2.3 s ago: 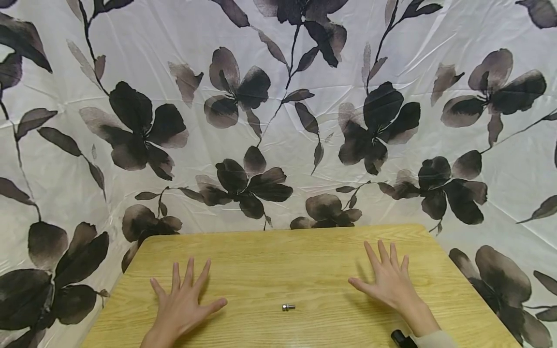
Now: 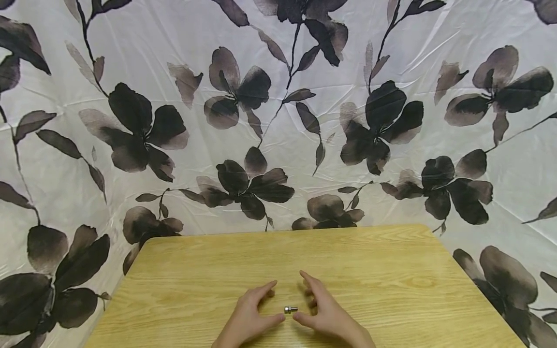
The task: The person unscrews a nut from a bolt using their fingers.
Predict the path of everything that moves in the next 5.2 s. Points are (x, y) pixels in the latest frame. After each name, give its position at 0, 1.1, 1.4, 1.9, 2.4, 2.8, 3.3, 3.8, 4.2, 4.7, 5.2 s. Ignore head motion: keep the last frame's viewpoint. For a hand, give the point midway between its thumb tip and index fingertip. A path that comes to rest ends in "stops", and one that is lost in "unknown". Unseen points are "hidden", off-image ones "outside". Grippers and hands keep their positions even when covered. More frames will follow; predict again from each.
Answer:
silver metal bolt: (291, 309) (291, 309) (291, 309) (290, 312) (290, 313) (289, 310) (288, 300) (287, 281) (287, 274) stops
small silver hex nut: (290, 309) (290, 309) (290, 309) (290, 312) (290, 313) (289, 310) (287, 300) (286, 281) (287, 274) stops
left hand: (273, 295) (281, 306) (282, 309) (282, 311) (282, 310) (280, 308) (278, 295) (277, 278) (277, 274) stops
right hand: (289, 288) (287, 302) (286, 307) (284, 310) (282, 311) (282, 310) (283, 299) (284, 280) (285, 274) stops

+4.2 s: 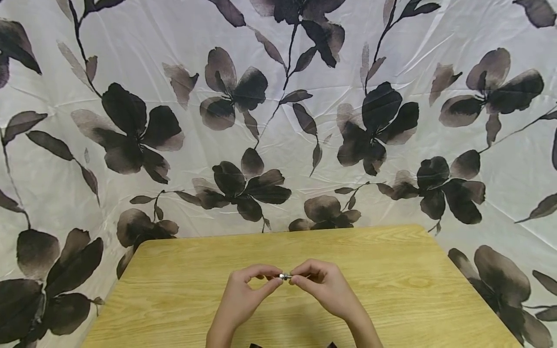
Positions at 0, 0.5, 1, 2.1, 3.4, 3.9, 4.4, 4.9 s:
silver metal bolt: (285, 276) (286, 277) (288, 275) (285, 282) (285, 289) stops
small silver hex nut: (285, 276) (286, 277) (288, 275) (286, 282) (286, 289) stops
left hand: (275, 276) (275, 274) (279, 274) (275, 280) (276, 286) stops
right hand: (283, 276) (283, 272) (285, 274) (281, 281) (279, 286) stops

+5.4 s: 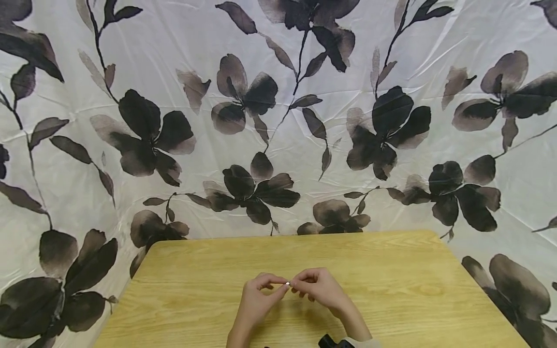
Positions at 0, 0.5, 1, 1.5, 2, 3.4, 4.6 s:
silver metal bolt: (287, 283) (291, 279) (295, 280) (293, 278) stops
small silver hex nut: (290, 284) (292, 279) (294, 280) (295, 278) stops
left hand: (281, 281) (282, 277) (284, 279) (283, 277) stops
right hand: (284, 282) (284, 278) (286, 279) (288, 276) (291, 271) stops

